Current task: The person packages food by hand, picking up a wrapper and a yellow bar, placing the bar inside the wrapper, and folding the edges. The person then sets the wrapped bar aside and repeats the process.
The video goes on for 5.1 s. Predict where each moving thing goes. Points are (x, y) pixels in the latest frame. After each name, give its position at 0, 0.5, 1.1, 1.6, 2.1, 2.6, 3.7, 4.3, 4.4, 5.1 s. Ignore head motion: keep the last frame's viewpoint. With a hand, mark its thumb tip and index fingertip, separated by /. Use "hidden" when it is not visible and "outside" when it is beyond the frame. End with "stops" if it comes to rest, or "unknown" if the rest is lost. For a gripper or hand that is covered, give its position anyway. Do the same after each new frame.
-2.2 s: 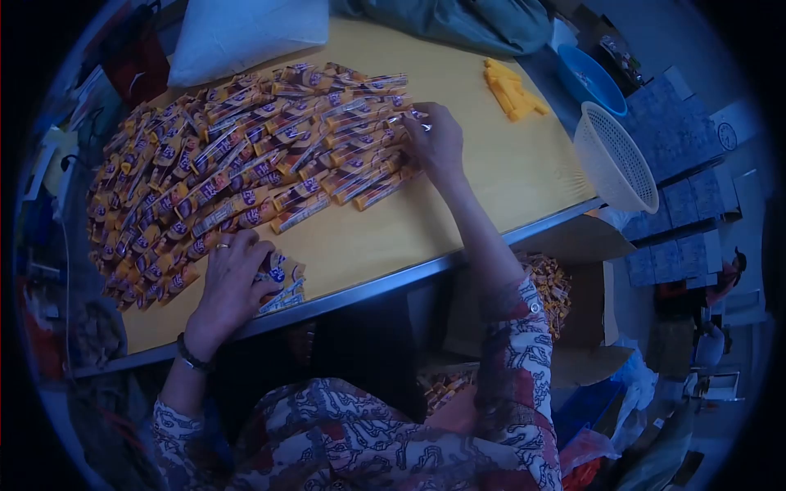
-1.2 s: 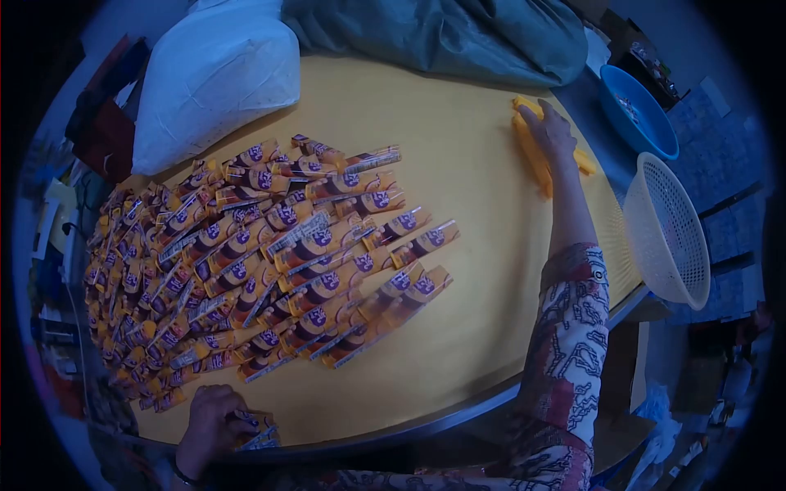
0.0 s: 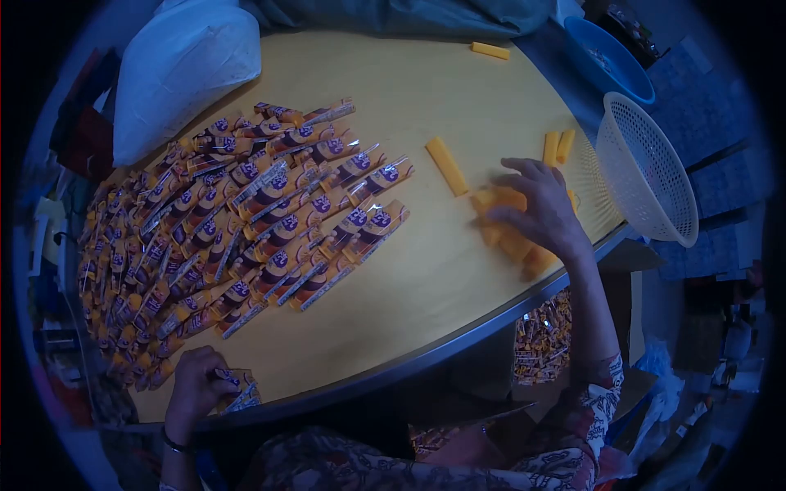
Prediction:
bunch of yellow bars: (516, 227) (534, 229) stops
yellow bar: (491, 50) (491, 50) (486, 55) (466, 173) (348, 347) (271, 384) (257, 428) (281, 420) (281, 421) (272, 425)
orange and purple wrapper: (231, 379) (232, 386) (235, 376) (238, 368) (230, 357) (238, 369) (230, 390) (242, 397) (244, 397) (256, 400)
left hand: (237, 392)/(221, 376) (235, 393)/(220, 377) (237, 396)/(223, 377) (234, 381)/(219, 370) (225, 369)/(222, 364) (224, 377)/(224, 368) (234, 412)/(224, 402) (244, 412)/(234, 409) (245, 411)/(237, 409) (262, 419)/(256, 402)
right hand: (487, 216)/(493, 166) (478, 149)/(478, 136) (479, 68)/(492, 48) (475, 181)/(474, 169) (354, 355)/(349, 319) (278, 394)/(279, 373) (263, 429)/(258, 421) (281, 430)/(279, 414) (283, 430)/(281, 416) (281, 438)/(275, 411)

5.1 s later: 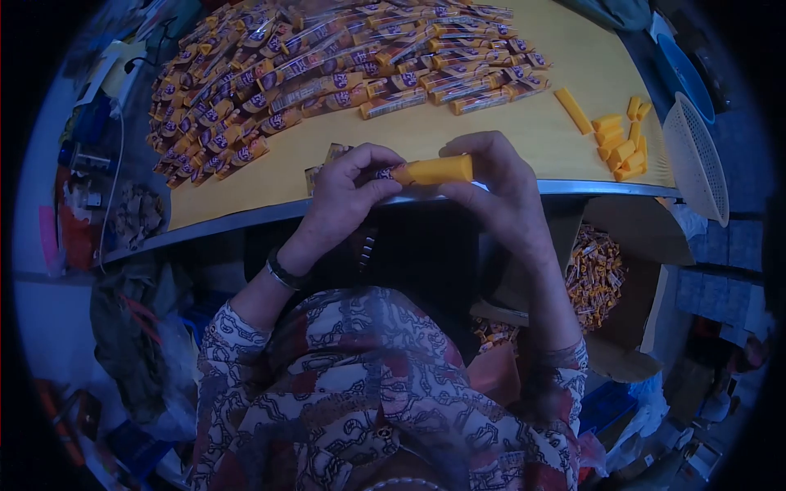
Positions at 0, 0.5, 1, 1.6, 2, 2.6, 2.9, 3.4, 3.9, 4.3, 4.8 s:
yellow bar: (435, 171) (418, 166) (423, 170) (410, 176) (411, 168) (524, 61) (517, 62) hidden hidden hidden hidden
orange and purple wrapper: (388, 174) (391, 174) (399, 178) (406, 176) (409, 168) (524, 61) (517, 62) hidden hidden hidden hidden
yellow bar: (572, 110) (572, 110) (572, 110) (572, 110) (572, 110) (571, 109) (570, 109) (568, 108) (542, 134) (502, 129) (486, 138)
left hand: (399, 184)/(401, 164) (394, 181)/(399, 158) (405, 186)/(410, 162) (410, 179)/(418, 166) (411, 173)/(417, 160) (355, 173)/(353, 148) (357, 179)/(355, 156) (365, 176)/(365, 156) (360, 174)/(351, 159) (359, 164)/(354, 153) (355, 161)/(353, 152)
right hand: (441, 186)/(453, 149) (425, 181)/(440, 143) (443, 173)/(451, 146) (431, 183)/(437, 166) (433, 175)/(439, 156) (543, 62)/(544, 60) (544, 61)/(552, 56) (569, 117)/(576, 104) (539, 146)/(545, 132) (493, 150)/(492, 117) (479, 145)/(482, 118)

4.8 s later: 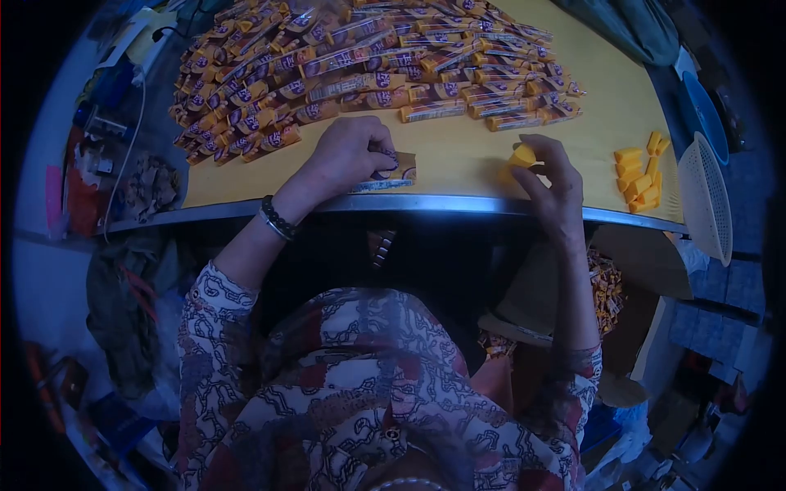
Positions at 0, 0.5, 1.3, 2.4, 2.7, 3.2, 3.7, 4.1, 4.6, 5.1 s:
yellow bar: (521, 158) (515, 174) (506, 169) (461, 178) (451, 181) (459, 180) (574, 83) (538, 29) (518, 26) (518, 26)
orange and purple wrapper: (388, 162) (377, 153) (412, 160) (430, 180) (437, 182) (450, 180) (573, 83) (538, 29) (518, 26) (518, 26)
orange and purple wrapper: hidden hidden hidden hidden hidden hidden (392, 169) (390, 165) (393, 164) (407, 163)
left hand: (391, 163)/(390, 153) (374, 153)/(371, 147) (422, 173)/(411, 169) (460, 191)/(465, 174) (461, 189)/(467, 179) (473, 186)/(471, 176) (389, 175)/(385, 152) (391, 176)/(382, 166) (389, 153)/(382, 154) (410, 134)/(413, 129)
right hand: (516, 165)/(521, 139) (529, 179)/(534, 153) (522, 181)/(532, 158) (475, 198)/(490, 176) (473, 195)/(481, 179) (484, 191)/(491, 165) (606, 94)/(606, 88) (561, 30)/(566, 29) (535, 30)/(543, 25) (651, 138)/(654, 132)

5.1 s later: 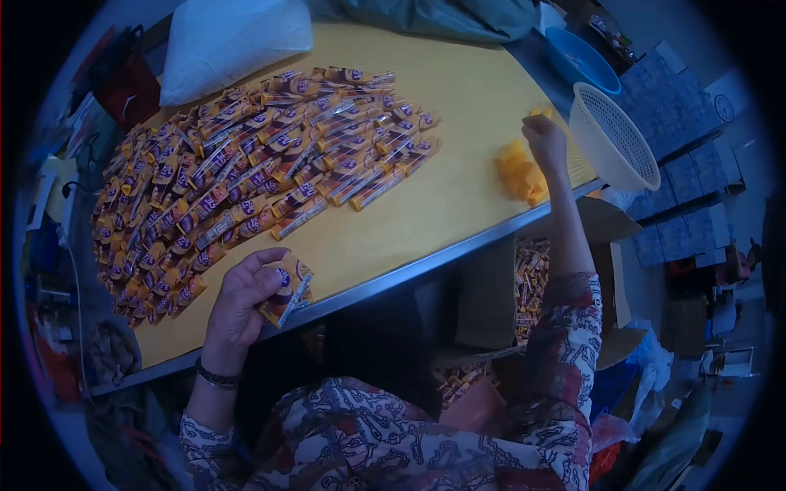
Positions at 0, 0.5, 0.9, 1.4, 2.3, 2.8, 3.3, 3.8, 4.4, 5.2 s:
yellow bar: (508, 153) (501, 153) (460, 163) (438, 197) (366, 273) (375, 279) (353, 277) (357, 272) (341, 270) (343, 253)
orange and purple wrapper: (285, 290) (316, 292) (317, 296) (316, 287) (314, 277) (329, 283) (330, 285) (333, 284) (332, 276) (338, 257)
left hand: (275, 267)/(279, 255) (308, 276)/(316, 266) (317, 288)/(328, 275) (322, 284)/(316, 288) (326, 283)/(315, 276) (338, 288)/(331, 278) (340, 291)/(341, 265) (340, 291)/(340, 262) (341, 281)/(342, 262) (348, 258)/(347, 245)
right hand: (524, 124)/(525, 116) (493, 162)/(501, 144) (471, 167)/(465, 147) (452, 211)/(451, 196) (379, 291)/(385, 263) (382, 293)/(387, 269) (360, 292)/(364, 248) (360, 289)/(368, 251) (356, 279)/(360, 257) (359, 257)/(361, 241)

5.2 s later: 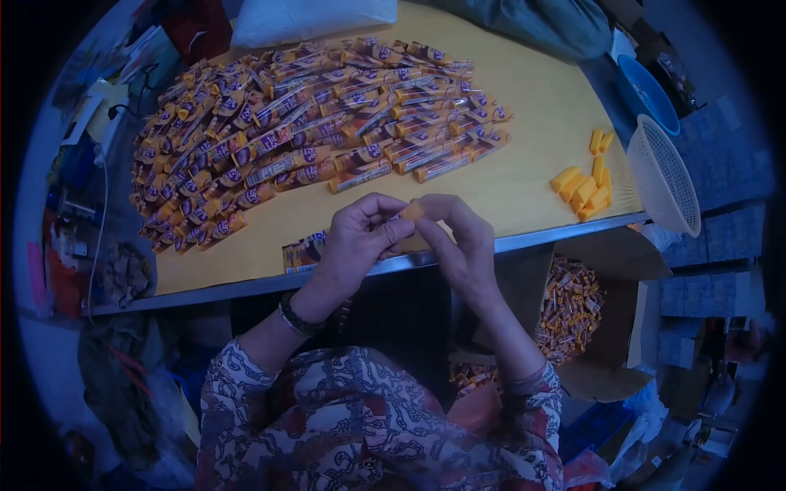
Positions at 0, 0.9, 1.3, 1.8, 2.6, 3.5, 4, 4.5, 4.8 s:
yellow bar: (404, 216) (462, 87) hidden hidden hidden hidden hidden hidden hidden
orange and purple wrapper: (399, 218) (462, 87) hidden hidden hidden hidden hidden hidden hidden
yellow bar: (564, 178) (564, 178) (564, 178) (544, 179) (416, 207) (395, 233) (371, 231) stops
orange and purple wrapper: hidden (331, 242) (331, 242) (339, 231) (340, 230) (360, 241) (362, 232) stops
left hand: (410, 221)/(409, 210) (324, 252)/(318, 236) (323, 243)/(317, 240) (326, 223)/(327, 224) (342, 240)/(330, 237) (375, 250)/(378, 233) (374, 239)/(381, 218) stops
right hand: (420, 223)/(425, 208) (481, 79)/(488, 78) (583, 164)/(579, 149) (551, 181)/(548, 171) (421, 215)/(426, 187) (401, 241)/(416, 212) (390, 242)/(400, 221) (392, 240)/(396, 229) (390, 236)/(393, 220)

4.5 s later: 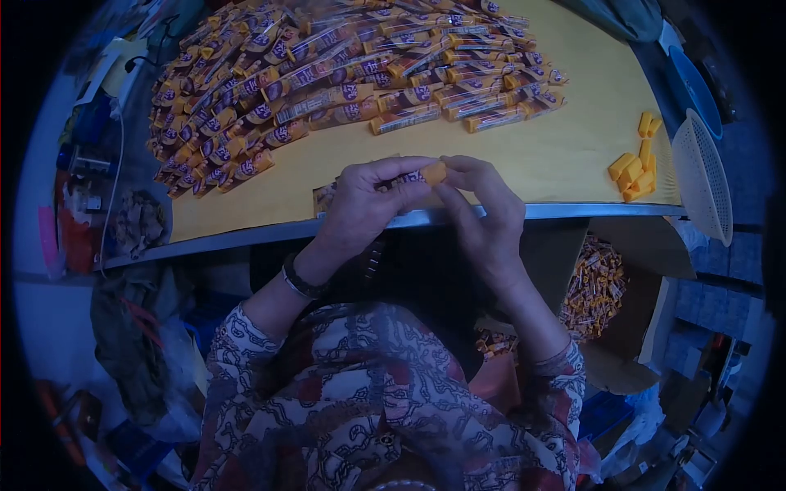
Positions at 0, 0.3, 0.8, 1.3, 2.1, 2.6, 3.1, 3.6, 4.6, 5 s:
yellow bar: (415, 178) (416, 175) (458, 142) (499, 6) hidden hidden hidden hidden hidden hidden
orange and purple wrapper: (411, 178) (413, 175) (457, 142) (498, 6) hidden hidden hidden hidden hidden hidden
yellow bar: hidden hidden hidden hidden hidden (575, 162) (574, 154) (523, 167) (492, 166) (476, 178)
orange and purple wrapper: hidden hidden hidden (379, 173) (380, 172) (395, 184) (396, 189) (403, 179) stops
yellow bar: hidden hidden hidden (625, 162) (617, 165) (557, 143) (544, 136) stops
yellow bar: hidden hidden hidden hidden hidden hidden (594, 152) (593, 171) stops
left hand: (424, 186)/(430, 164) (425, 186)/(430, 162) (436, 158)/(420, 124) (361, 191)/(356, 168) (367, 190)/(363, 172) (380, 188)/(379, 180) (386, 191)/(379, 191) (403, 187)/(394, 190) (407, 193)/(394, 184) (415, 197)/(413, 180)
right hand: (442, 189)/(449, 176) (441, 184)/(446, 166) (491, 135)/(495, 124) (507, 0)/(514, 7) (605, 182)/(621, 154) (566, 176)/(576, 140) (568, 176)/(570, 157) (533, 173)/(536, 151) (515, 182)/(532, 157) (495, 192)/(507, 159)

